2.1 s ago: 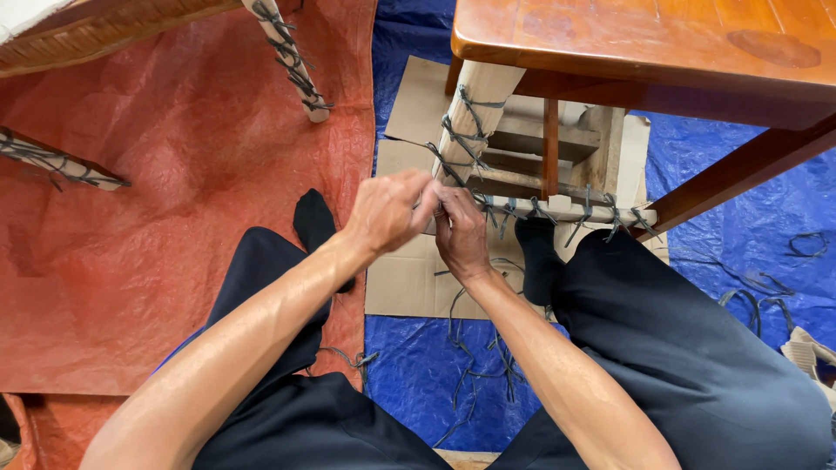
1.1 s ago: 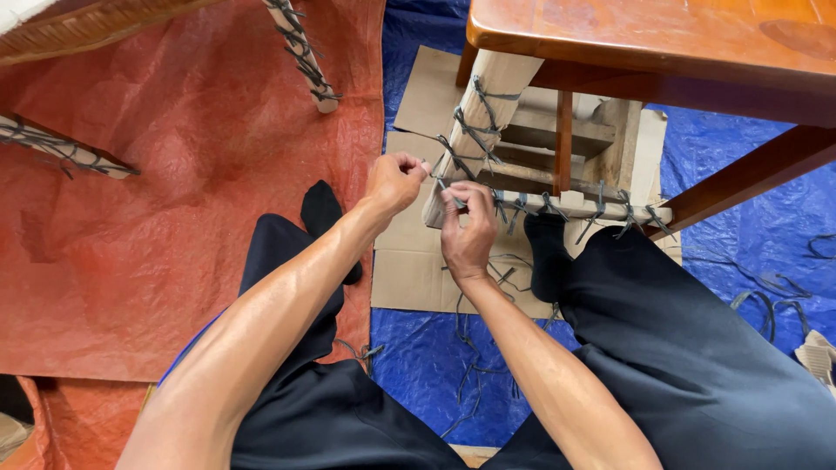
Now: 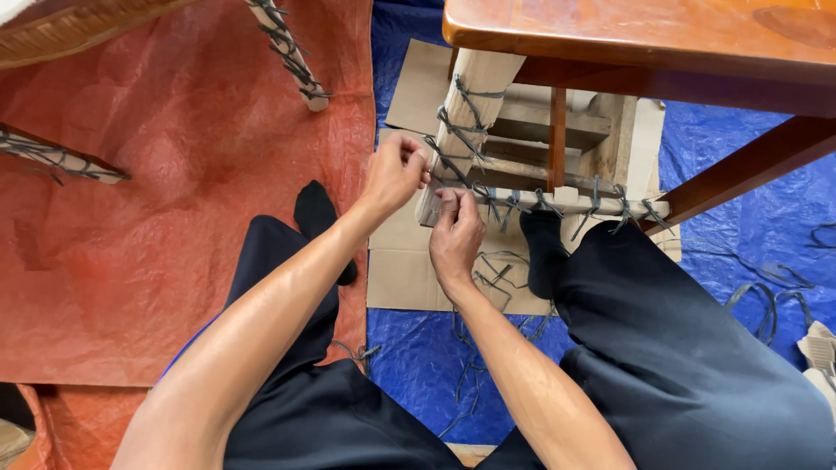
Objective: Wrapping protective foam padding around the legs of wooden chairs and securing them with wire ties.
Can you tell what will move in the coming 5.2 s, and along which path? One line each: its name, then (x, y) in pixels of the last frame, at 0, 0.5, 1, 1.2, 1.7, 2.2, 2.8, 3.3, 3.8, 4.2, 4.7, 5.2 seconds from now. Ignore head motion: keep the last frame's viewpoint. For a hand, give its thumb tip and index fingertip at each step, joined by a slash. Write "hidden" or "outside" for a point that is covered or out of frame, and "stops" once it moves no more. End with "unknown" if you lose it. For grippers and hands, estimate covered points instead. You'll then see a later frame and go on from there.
left hand: (419, 151)/(418, 154) (426, 172)/(425, 170) (427, 177)/(423, 189) (429, 182)/(428, 191) (431, 180)/(430, 186) (425, 178)/(421, 181) (428, 181)/(425, 174) (430, 179)/(426, 176) (429, 180)/(411, 169) (426, 178)/(411, 172) (432, 184)/(430, 176) (432, 174)/(427, 173)
right hand: (448, 189)/(439, 196) (451, 189)/(444, 197) (430, 195)/(421, 200) (423, 198)/(418, 206) (427, 195)/(422, 202) (433, 192)/(429, 189) (440, 186)/(435, 185) (439, 185)/(432, 184) (440, 185)/(433, 186) (447, 185)/(444, 187) (443, 184)/(438, 189) (444, 188)/(451, 188)

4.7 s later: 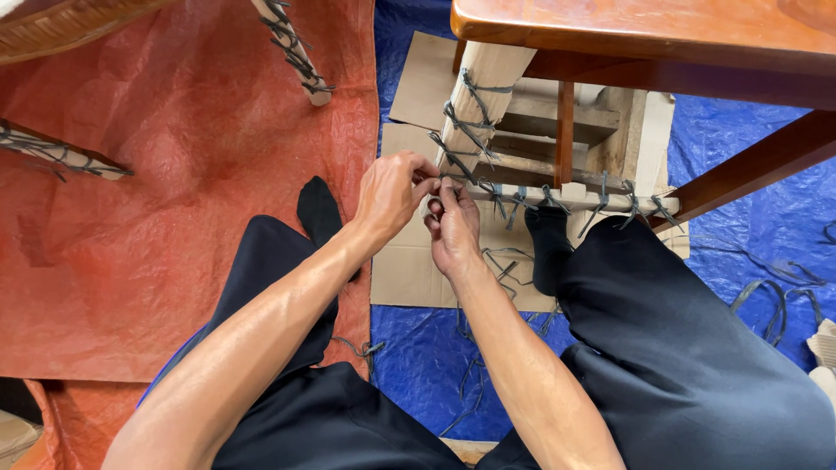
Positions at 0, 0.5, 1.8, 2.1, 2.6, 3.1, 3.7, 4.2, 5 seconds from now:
dark grey wire tie: hidden hidden (485, 256) (489, 242) (502, 204) (481, 155) (423, 170) (447, 225) (451, 226)
left hand: (436, 181)/(433, 173) (435, 171)/(430, 169) (378, 195)/(373, 184) (392, 196)/(387, 177) (422, 214)/(428, 193) (408, 137)/(434, 88) (405, 167)/(406, 167) (413, 210)/(414, 211) (446, 232)/(438, 227)
right hand: (446, 180)/(442, 185) (447, 184)/(455, 184) (498, 269)/(500, 261) (501, 257)/(500, 252) (507, 199)/(502, 195) (467, 137)/(467, 114) (491, 193)/(493, 158) (465, 234)/(454, 211) (444, 220)/(439, 198)

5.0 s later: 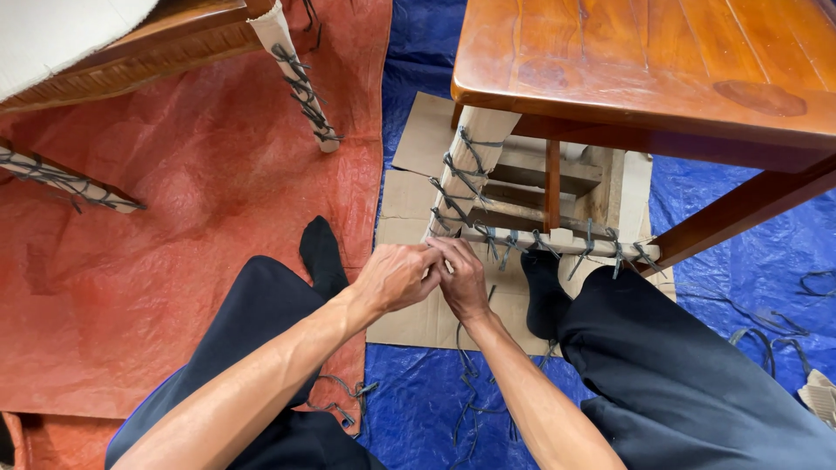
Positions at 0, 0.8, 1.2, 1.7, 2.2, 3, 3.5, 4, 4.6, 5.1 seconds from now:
dark grey wire tie: (441, 264) (433, 248) (423, 265) (451, 252) (435, 246) (431, 252) (438, 242) (440, 243) (441, 235) (432, 243)
left hand: (436, 269)/(429, 264) (428, 229)/(420, 234) (431, 236)/(431, 239) (415, 212)/(414, 214) (414, 209)/(411, 209) (425, 234)/(420, 233) (425, 233)/(420, 232) (415, 219)/(414, 219) (420, 217)/(422, 219) (422, 223)/(421, 226)
right hand: (435, 258)/(431, 237) (435, 247)/(439, 243) (428, 248)/(434, 246) (463, 256)/(462, 257) (438, 267)/(430, 261) (446, 257)/(436, 247) (436, 236)/(432, 237) (442, 243)/(443, 246) (444, 238)/(443, 245) (425, 246)/(420, 248)

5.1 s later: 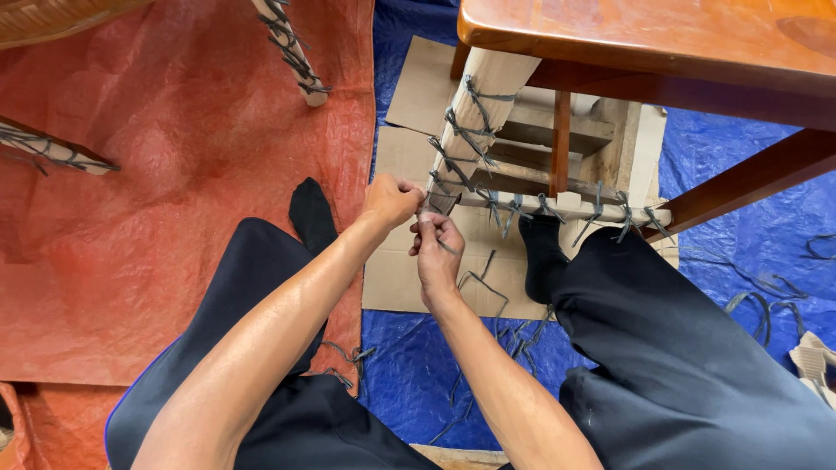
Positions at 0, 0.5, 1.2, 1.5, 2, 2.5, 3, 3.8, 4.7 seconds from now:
dark grey wire tie: (431, 213) (435, 209) (438, 203) (435, 199) (437, 199) (437, 199) (434, 198) (425, 192) (425, 192)
left hand: (420, 191)/(419, 194) (424, 199)/(422, 197) (421, 201)/(424, 192) (418, 199)/(423, 193) (416, 195)/(419, 191) (416, 192)/(420, 189) (416, 193)/(419, 188) (397, 167)/(399, 155) (381, 184)/(384, 171)
right hand: (424, 216)/(419, 219) (430, 205)/(428, 208) (431, 202)/(425, 203) (438, 199)/(425, 198) (437, 202)/(430, 208) (443, 204)/(440, 205) (432, 204)/(432, 202) (441, 253)/(444, 243) (460, 225)/(464, 219)

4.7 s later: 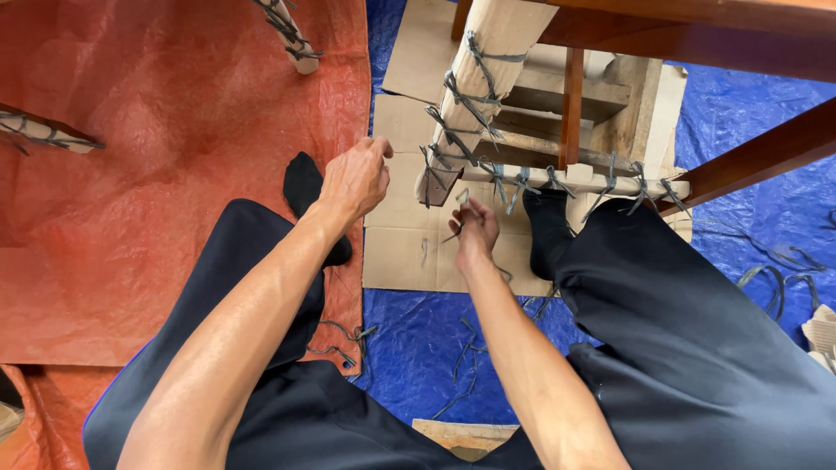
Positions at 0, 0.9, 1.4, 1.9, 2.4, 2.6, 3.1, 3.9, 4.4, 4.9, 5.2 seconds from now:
dark grey wire tie: (461, 211) (461, 215) (449, 195) (413, 185) (413, 221) (419, 218) (420, 219) (415, 220) (415, 220) (422, 213) (425, 211)
left hand: (383, 166)/(386, 151) (418, 182)/(424, 176) (404, 175)/(403, 176) (395, 193)/(394, 201) (416, 224)/(409, 217) (418, 232)/(428, 213) (415, 223)/(416, 216) (426, 237)/(423, 234) (406, 214)/(405, 200) (401, 190)/(423, 199) (417, 204)/(430, 204)
right hand: (465, 207)/(469, 200) (466, 175)/(463, 176) (458, 200)/(456, 201) (440, 212)/(443, 217) (422, 224)/(430, 229) (420, 228)/(428, 230) (430, 221)/(430, 211) (432, 221)/(422, 207) (425, 220)/(423, 213) stops

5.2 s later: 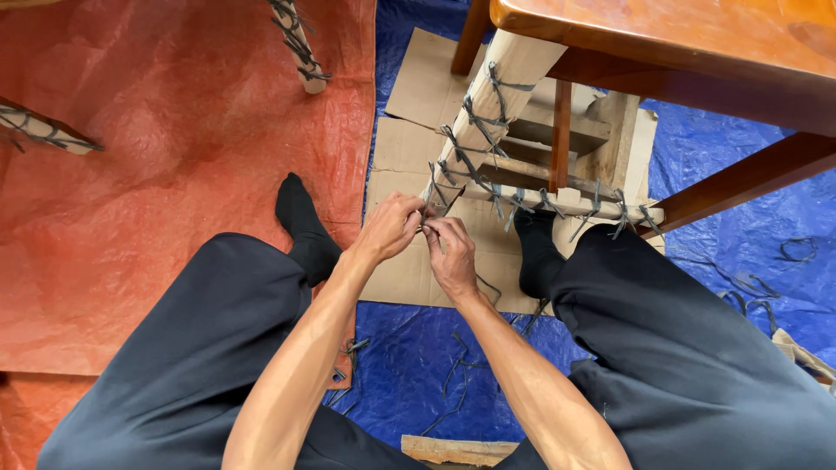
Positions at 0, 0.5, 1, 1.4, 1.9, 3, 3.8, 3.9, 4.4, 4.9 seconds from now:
dark grey wire tie: (423, 221) (430, 219) (432, 214) (431, 202) (433, 206) (426, 206) (428, 210) (428, 210) (422, 219) (422, 222)
left hand: (416, 213)/(428, 214) (423, 209)/(420, 208) (430, 209)/(429, 202) (407, 184)/(405, 183) (405, 181)/(407, 182) (404, 179)/(403, 178) (422, 202)/(418, 201) (421, 202)/(417, 203) (417, 204)/(421, 209) (418, 208)/(421, 211)
right hand: (426, 228)/(427, 222) (435, 228)/(441, 224) (434, 222)/(441, 219) (459, 220)/(462, 227) (446, 215)/(447, 223) (434, 211)/(442, 217) (439, 212)/(440, 217) (439, 212)/(438, 217) (413, 225)/(410, 224) (421, 217)/(418, 221)

